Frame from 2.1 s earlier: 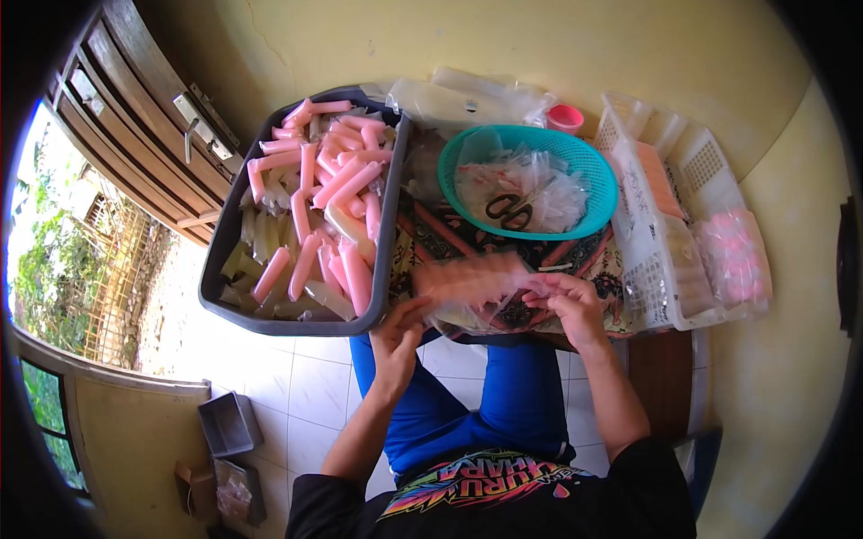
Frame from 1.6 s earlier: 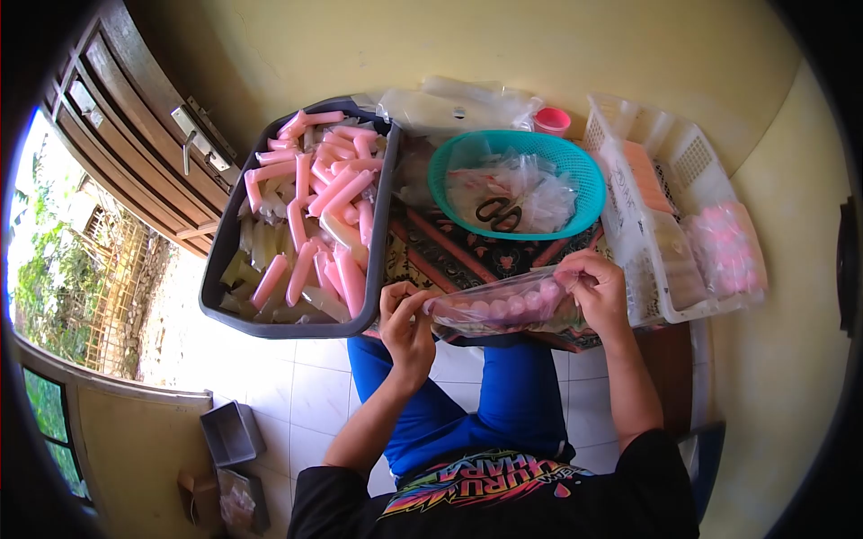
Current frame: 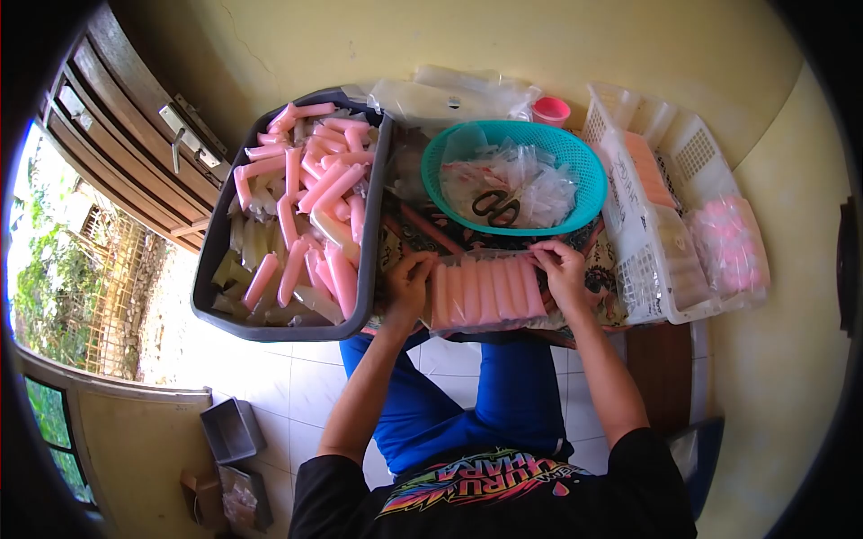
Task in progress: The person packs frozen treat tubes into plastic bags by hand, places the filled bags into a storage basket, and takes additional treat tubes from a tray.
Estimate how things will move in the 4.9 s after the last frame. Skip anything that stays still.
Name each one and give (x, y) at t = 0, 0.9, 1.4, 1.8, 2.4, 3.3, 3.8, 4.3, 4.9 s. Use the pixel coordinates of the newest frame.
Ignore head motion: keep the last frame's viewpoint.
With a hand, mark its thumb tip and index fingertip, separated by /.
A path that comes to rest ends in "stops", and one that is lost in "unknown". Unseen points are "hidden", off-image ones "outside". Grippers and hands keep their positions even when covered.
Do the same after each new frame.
clear bag filled with pink treat tubes: (487, 290) (488, 293) (488, 293) (487, 293) (487, 294) (488, 296) (488, 297) (505, 298) (507, 271)
left hand: (428, 260)/(434, 255) (421, 282)/(434, 276) (434, 279)/(434, 274) (444, 278)/(434, 274) (447, 282)/(436, 262) (436, 274)/(432, 273) (438, 278)/(434, 272) (441, 287)/(439, 284) (441, 263)/(441, 267)
right hand: (536, 248)/(532, 246) (536, 263)/(535, 259) (528, 260)/(534, 259) (524, 268)/(533, 260) (520, 274)/(521, 250) (523, 271)/(527, 259) (527, 266)/(529, 255) (562, 281)/(571, 276) (561, 264)/(571, 262)

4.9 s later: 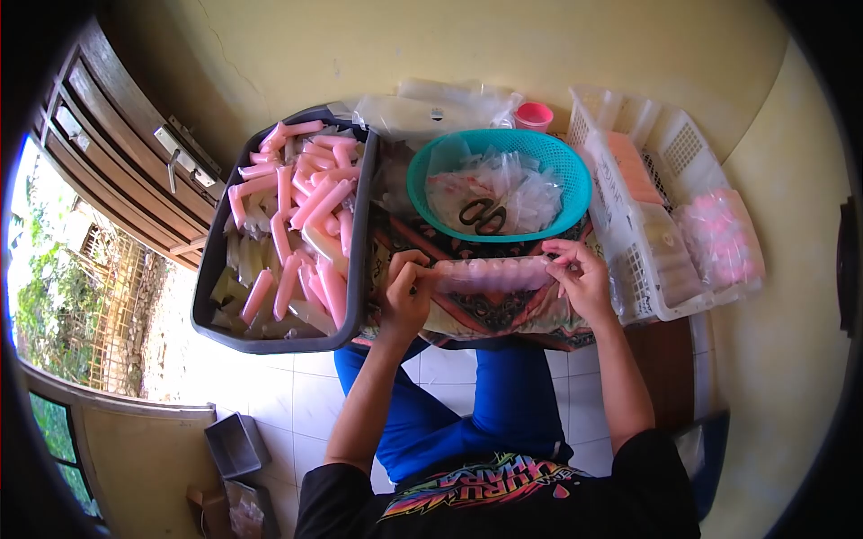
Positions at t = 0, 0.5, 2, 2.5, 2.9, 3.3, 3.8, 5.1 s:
clear bag filled with pink treat tubes: (492, 278) (495, 276) (496, 276) (508, 280) (593, 251) (677, 174) (654, 141) (634, 156)
left hand: (428, 272)/(428, 276) (437, 280)/(445, 276) (444, 281)/(444, 260) (442, 281)/(449, 256) (498, 226)/(512, 200) (600, 140)/(617, 118) (613, 117)/(626, 106) (592, 123)/(602, 126)
right hand: (547, 267)/(556, 265) (547, 269)/(552, 267) (538, 282)/(544, 258) (552, 293)/(562, 269) (631, 290)/(651, 265) (698, 226)/(714, 209) (675, 164)/(679, 150) (635, 187)/(632, 179)

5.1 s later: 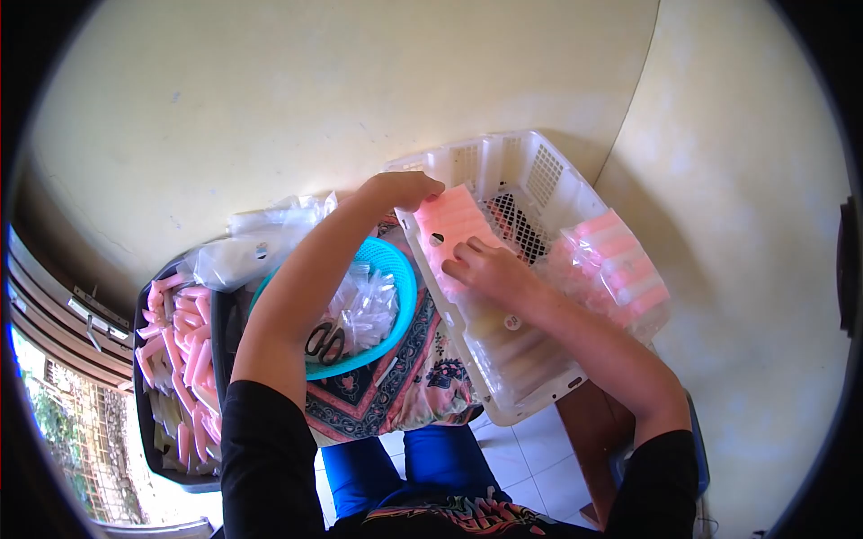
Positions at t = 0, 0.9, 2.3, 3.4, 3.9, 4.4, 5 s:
left hand: (413, 202)/(427, 200) (415, 203)/(415, 200) (390, 298)/(394, 266) (241, 473)/(234, 453) (221, 438)/(216, 421) (228, 324)/(224, 299) (232, 294)/(221, 270)
right hand: (460, 275)/(454, 268) (468, 277)/(460, 272) (455, 264)/(451, 232) (263, 449)/(244, 434) (249, 419)/(230, 407) (254, 309)/(254, 304) (242, 282)/(239, 268)

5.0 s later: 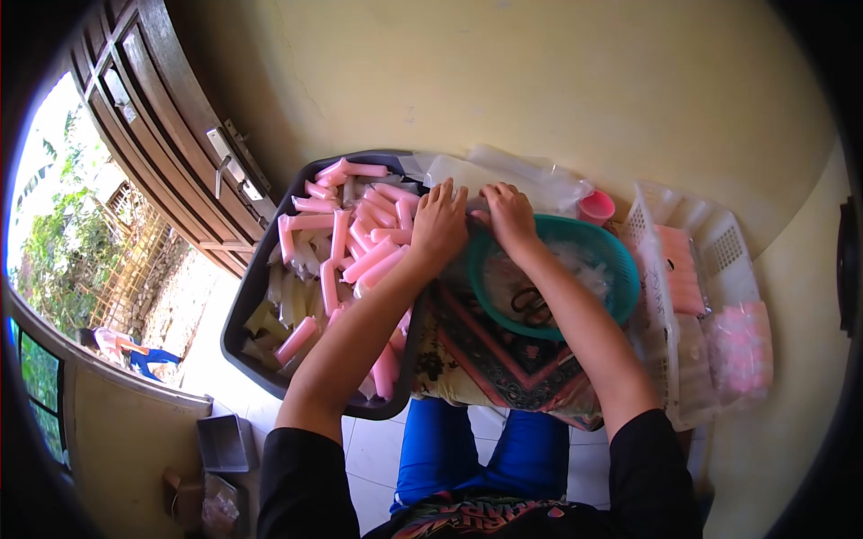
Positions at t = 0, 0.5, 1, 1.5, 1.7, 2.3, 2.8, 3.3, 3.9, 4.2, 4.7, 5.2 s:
empty clear plastic bag: (483, 182) (482, 185) (485, 180) (527, 183) (564, 183) (548, 365) (541, 402) (505, 375) (492, 378) (484, 375) (476, 371) (487, 377)
left hand: (461, 216)/(463, 187) (466, 214)/(466, 174) (470, 215)/(491, 171) (483, 227)/(493, 186) (500, 226)/(488, 171) (492, 309)/(487, 311) (464, 356)/(456, 325) (459, 416)/(452, 398) (445, 426)/(449, 415) (458, 429)/(454, 418) (457, 427)/(456, 418) (454, 421)/(450, 414)
right hand: (478, 210)/(483, 195) (496, 188)/(496, 191) (483, 197)/(492, 186) (582, 145)/(558, 136) (636, 158)/(600, 142) (613, 314)/(597, 307) (602, 382)/(603, 374) (486, 434)/(480, 417) (505, 387)/(507, 363) (493, 374)/(493, 342) (485, 354)/(475, 324) (499, 376)/(498, 361)

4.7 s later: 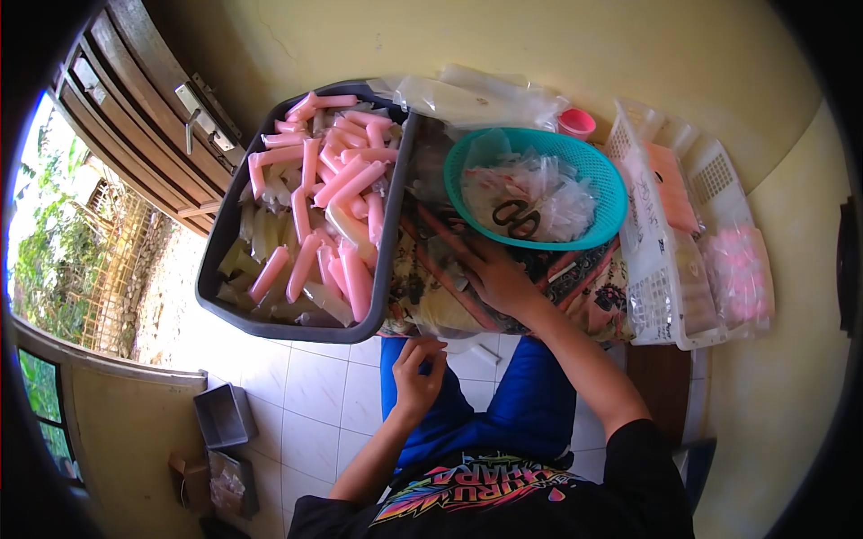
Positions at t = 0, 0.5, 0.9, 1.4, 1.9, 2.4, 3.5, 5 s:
small bunch of pink treat tubes: hidden hidden hidden (349, 212) (349, 212) (354, 233) (346, 222) (356, 215)
left hand: (444, 356)/(443, 344) (440, 349)/(436, 341) (419, 356)/(415, 354) (332, 290)/(328, 279) (343, 299)/(342, 308) (345, 265)/(343, 238) (334, 236)/(332, 210) (350, 236)/(343, 216)
right hand: (468, 271)/(454, 235) (485, 295)/(483, 278) (469, 288)/(467, 275) (344, 272)/(337, 262) (356, 299)/(352, 279) (346, 220)/(348, 218) (348, 208)/(349, 201) (364, 185)/(363, 180)

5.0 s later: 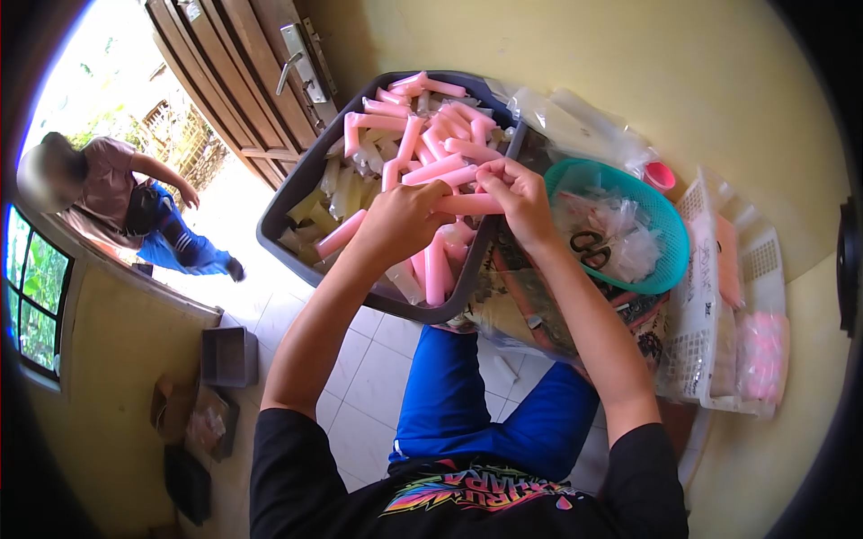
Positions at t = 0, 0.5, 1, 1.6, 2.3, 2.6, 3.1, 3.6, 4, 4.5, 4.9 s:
empty clear plastic bag: (527, 302) (527, 302) (527, 302) (544, 308) (563, 305) (558, 305) (560, 306) stops
small bunch of pink treat tubes: (465, 203) (546, 277) (603, 324) (577, 319) (604, 319) (596, 372) (556, 392) (546, 381) (560, 385) (556, 396) (557, 392)
left hand: (450, 221)/(447, 200) (477, 278)/(477, 233) (492, 353)/(485, 340) (496, 358)/(496, 351) (506, 345)/(501, 333) (505, 338)/(503, 332) (502, 335)/(507, 332) (504, 335)/(509, 333) (507, 334)/(512, 329) (512, 330)/(517, 327) (514, 330)/(518, 329)
right hand: (478, 177)/(475, 172) (550, 264)/(541, 255) (586, 325)/(590, 318) (567, 327)/(578, 308) (584, 319)/(595, 308) (572, 385)/(590, 362) (538, 407)/(545, 397) (530, 395)/(536, 384) (547, 396)/(557, 385) (540, 406)/(552, 396) (541, 403)/(553, 393)

